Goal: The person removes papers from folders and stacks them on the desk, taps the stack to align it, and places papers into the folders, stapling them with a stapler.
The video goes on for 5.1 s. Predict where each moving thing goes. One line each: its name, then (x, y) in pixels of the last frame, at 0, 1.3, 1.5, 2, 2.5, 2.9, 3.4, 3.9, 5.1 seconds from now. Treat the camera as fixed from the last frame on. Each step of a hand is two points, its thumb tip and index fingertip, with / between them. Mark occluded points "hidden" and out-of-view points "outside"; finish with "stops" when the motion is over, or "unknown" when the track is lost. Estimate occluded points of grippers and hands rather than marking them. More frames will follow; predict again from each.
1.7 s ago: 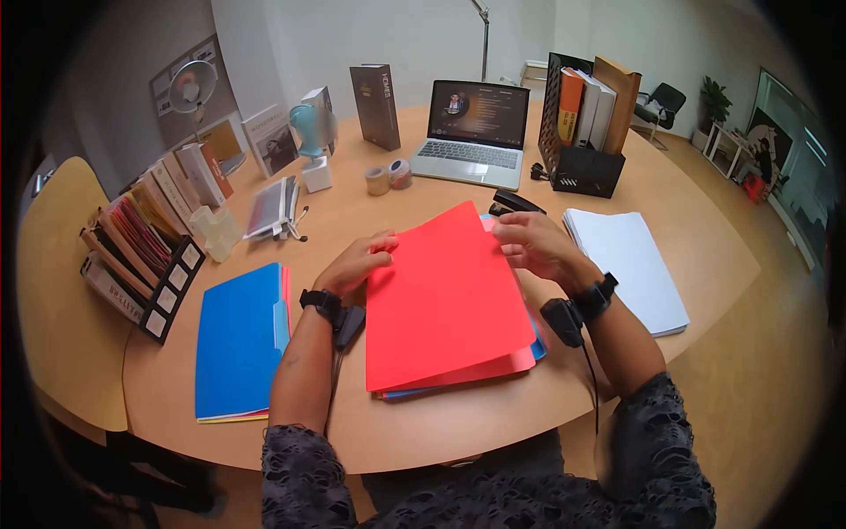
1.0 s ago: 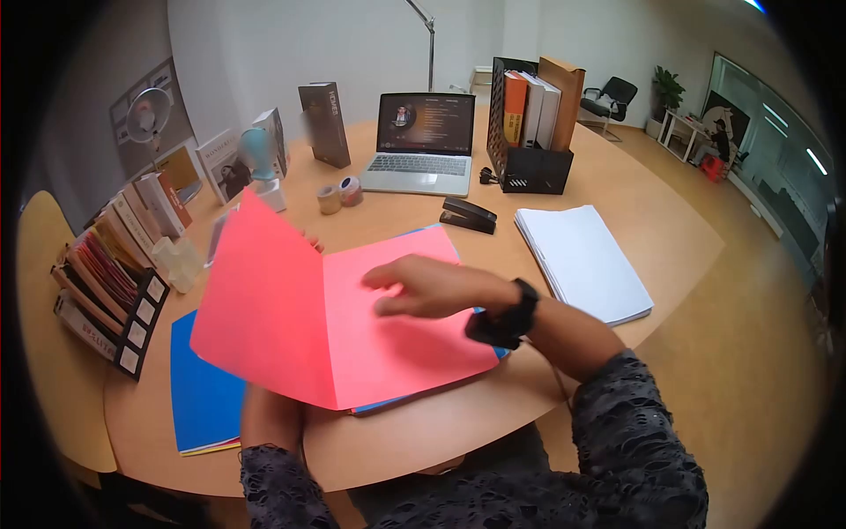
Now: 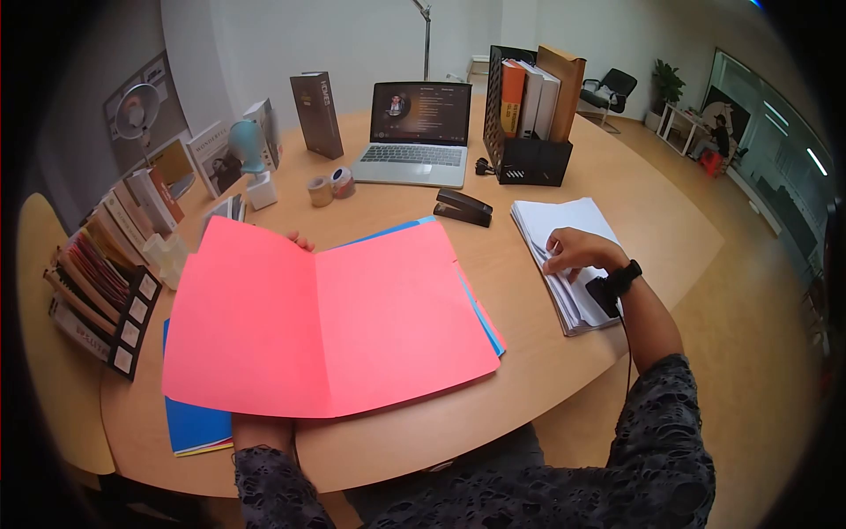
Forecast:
plain red folder: (328, 324) (316, 329) (286, 326) (286, 333) (284, 336) (284, 336) (286, 335) stops
bunch of white paper sheets: (566, 258) (377, 266) (362, 301) (374, 311) (372, 317) (373, 318) (374, 321) (378, 321) (394, 322)
left hand: (287, 298)/(294, 282) (274, 303)/(280, 287) (274, 290)/(279, 275) (275, 289)/(280, 276) (276, 293)/(282, 281) (273, 299)/(279, 287) (280, 295)/(287, 283) (281, 294)/(288, 284) (290, 279)/(299, 271)
right hand: (547, 270)/(553, 254) (457, 189)/(438, 170) (439, 251)/(424, 243) (436, 274)/(440, 277) (437, 279)/(444, 282) (437, 278)/(444, 283) (436, 280)/(444, 286) (437, 278)/(446, 286) (438, 205)/(445, 209)

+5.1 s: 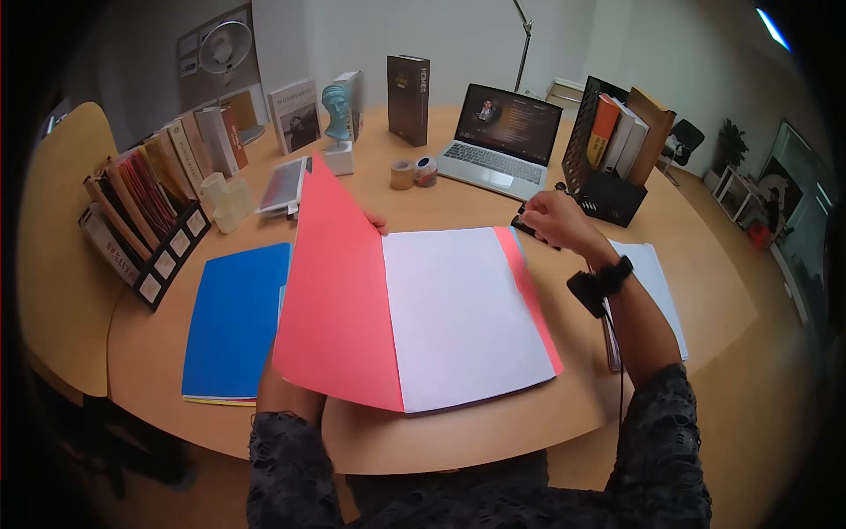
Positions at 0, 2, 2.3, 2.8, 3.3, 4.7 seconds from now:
plain red folder: (346, 304) (364, 301) (364, 296) (376, 305) (456, 283) (490, 292)
black stapler: (535, 227) (447, 235) (448, 232) (505, 205) (544, 223) (562, 224)
left hand: (360, 253)/(370, 247) (384, 234)/(392, 234) (382, 227)/(388, 232) (373, 217)/(384, 224) (380, 221)/(383, 216) (386, 245)/(391, 238)
right hand: (529, 219)/(534, 224) (454, 236)/(443, 232) (454, 230)/(442, 227) (509, 207)/(510, 201) (535, 206)/(544, 203) (523, 224)/(520, 226)

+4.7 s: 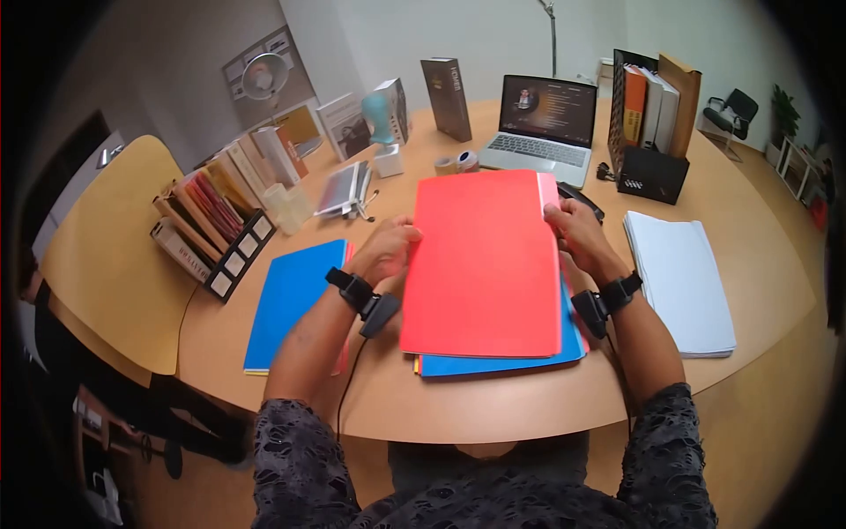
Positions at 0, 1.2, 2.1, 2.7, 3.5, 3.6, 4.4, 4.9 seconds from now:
plain red folder: (481, 264) (314, 309) (275, 343) stops
blue folder: (502, 362) (502, 362) (502, 287) hidden hidden hidden hidden hidden
left hand: (421, 234)/(425, 227) (310, 245)/(311, 240) (451, 237)/(456, 215) unknown
right hand: (544, 204)/(545, 207) (551, 204)/(550, 211) (540, 199)/(530, 207) (594, 213)/(600, 219) (647, 273)/(654, 265) (651, 273)/(655, 267) (650, 280)/(651, 275) (648, 284)/(652, 279)

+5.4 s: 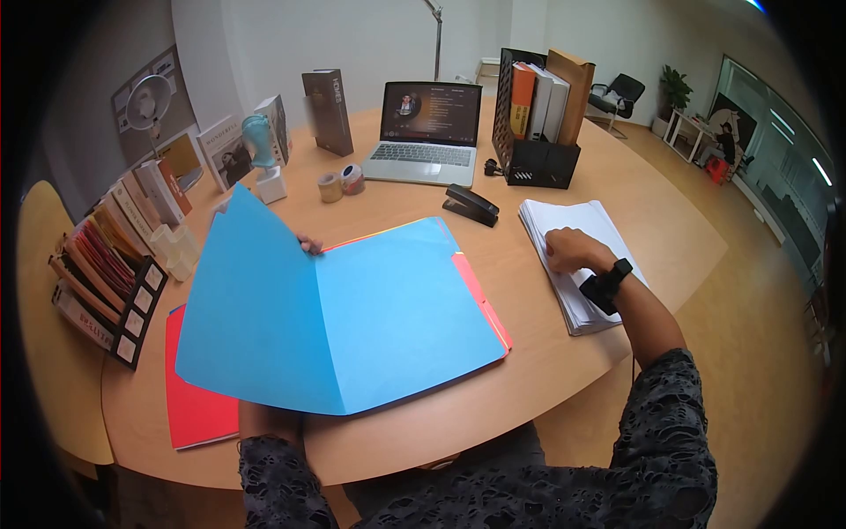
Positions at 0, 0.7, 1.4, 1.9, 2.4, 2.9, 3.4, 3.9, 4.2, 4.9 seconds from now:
bunch of white paper sheets: (579, 262) (580, 260) (409, 208) (403, 300) (401, 301) (394, 301) (399, 302) (398, 306) stops
right hand: (559, 265)/(556, 259) (562, 257)/(553, 250) (470, 190)/(456, 169) (454, 273)/(450, 264) (449, 274)/(447, 270) (441, 271)/(443, 270) (445, 278)/(445, 274) (438, 273)/(443, 278) (436, 268)/(447, 282) (433, 269)/(441, 276)

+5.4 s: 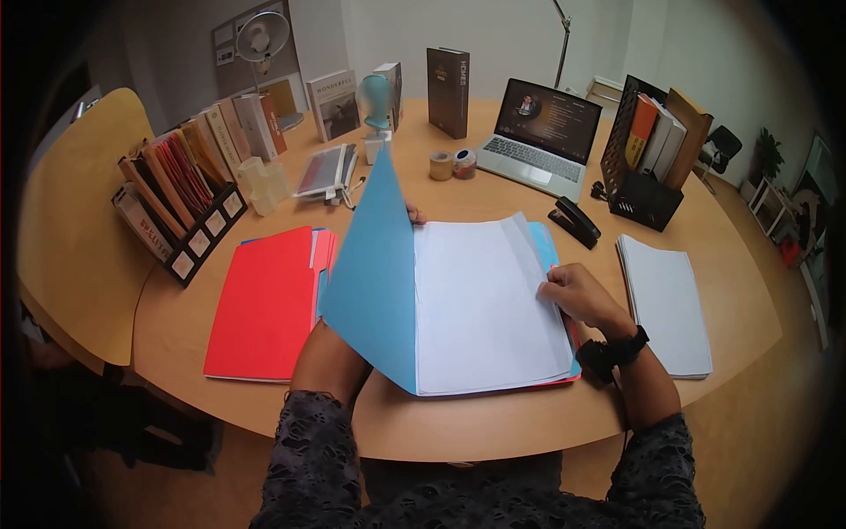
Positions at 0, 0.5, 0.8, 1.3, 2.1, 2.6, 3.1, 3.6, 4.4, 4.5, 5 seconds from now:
black stapler: (574, 222) (574, 222) (574, 222) (574, 222) (575, 222) (518, 192) (489, 203) (485, 216) (481, 227) (482, 222) (558, 205)
blue folder: (377, 287) (380, 285) (381, 282) (374, 278) (378, 276) (387, 282) (389, 287) (395, 288) (401, 295) (410, 295) (501, 284)
left hand: (390, 208)/(410, 207) (397, 202)/(411, 206) (400, 199)/(411, 205) (399, 196)/(408, 202) (420, 177)/(428, 183) (432, 165)/(440, 171) (419, 184)/(426, 189) (413, 197)/(420, 205) (415, 199)/(430, 209) (416, 197)/(430, 208) (428, 205)/(433, 202)
right hand: (542, 287)/(549, 301) (548, 288)/(556, 300) (547, 292)/(554, 299) (552, 283)/(559, 300) (573, 211)/(578, 200) (532, 195)/(524, 184) (503, 208)/(487, 196) (500, 217)/(479, 209) (497, 224)/(482, 220) (500, 220)/(483, 215) (566, 209)/(564, 204)

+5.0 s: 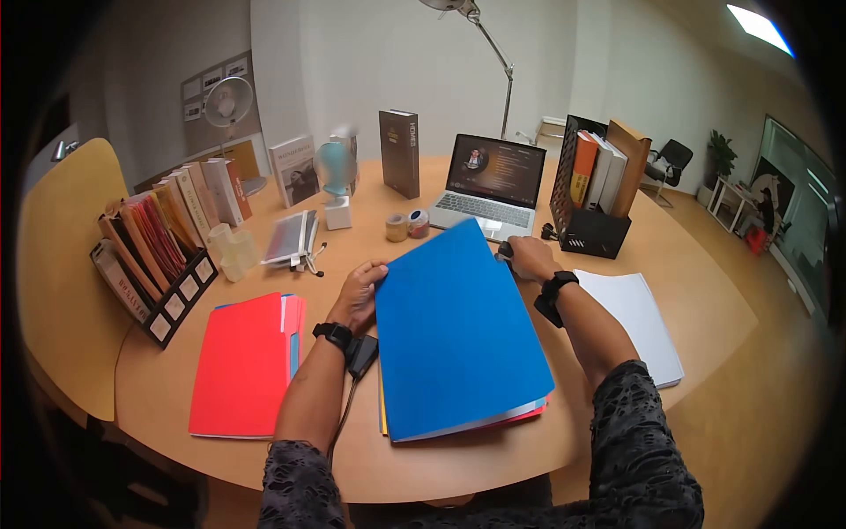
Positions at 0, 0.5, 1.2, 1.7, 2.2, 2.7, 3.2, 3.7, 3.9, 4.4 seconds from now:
black stapler: (508, 253) (512, 258) (526, 264) stops
blue folder: (457, 333) (459, 348) (418, 342) (242, 357) (244, 371) stops
red folder with white label: (529, 414) (529, 414) (529, 414) (529, 414) (529, 414) (529, 414) (453, 340) hidden hidden hidden
left hand: (384, 268)/(389, 264) (389, 269)/(395, 262) (318, 281)/(327, 272) (185, 326)/(192, 322) (199, 325)/(200, 329) (396, 266)/(401, 262) (389, 273)/(399, 264) unknown
right hand: (515, 255)/(513, 251) (507, 258)/(513, 257) (504, 264)/(496, 262) (510, 315)/(499, 313) (517, 312)/(509, 308) (526, 300)/(520, 297) (508, 252)/(492, 261) (512, 276)/(507, 270) (580, 278)/(586, 277) (583, 335)/(602, 318)

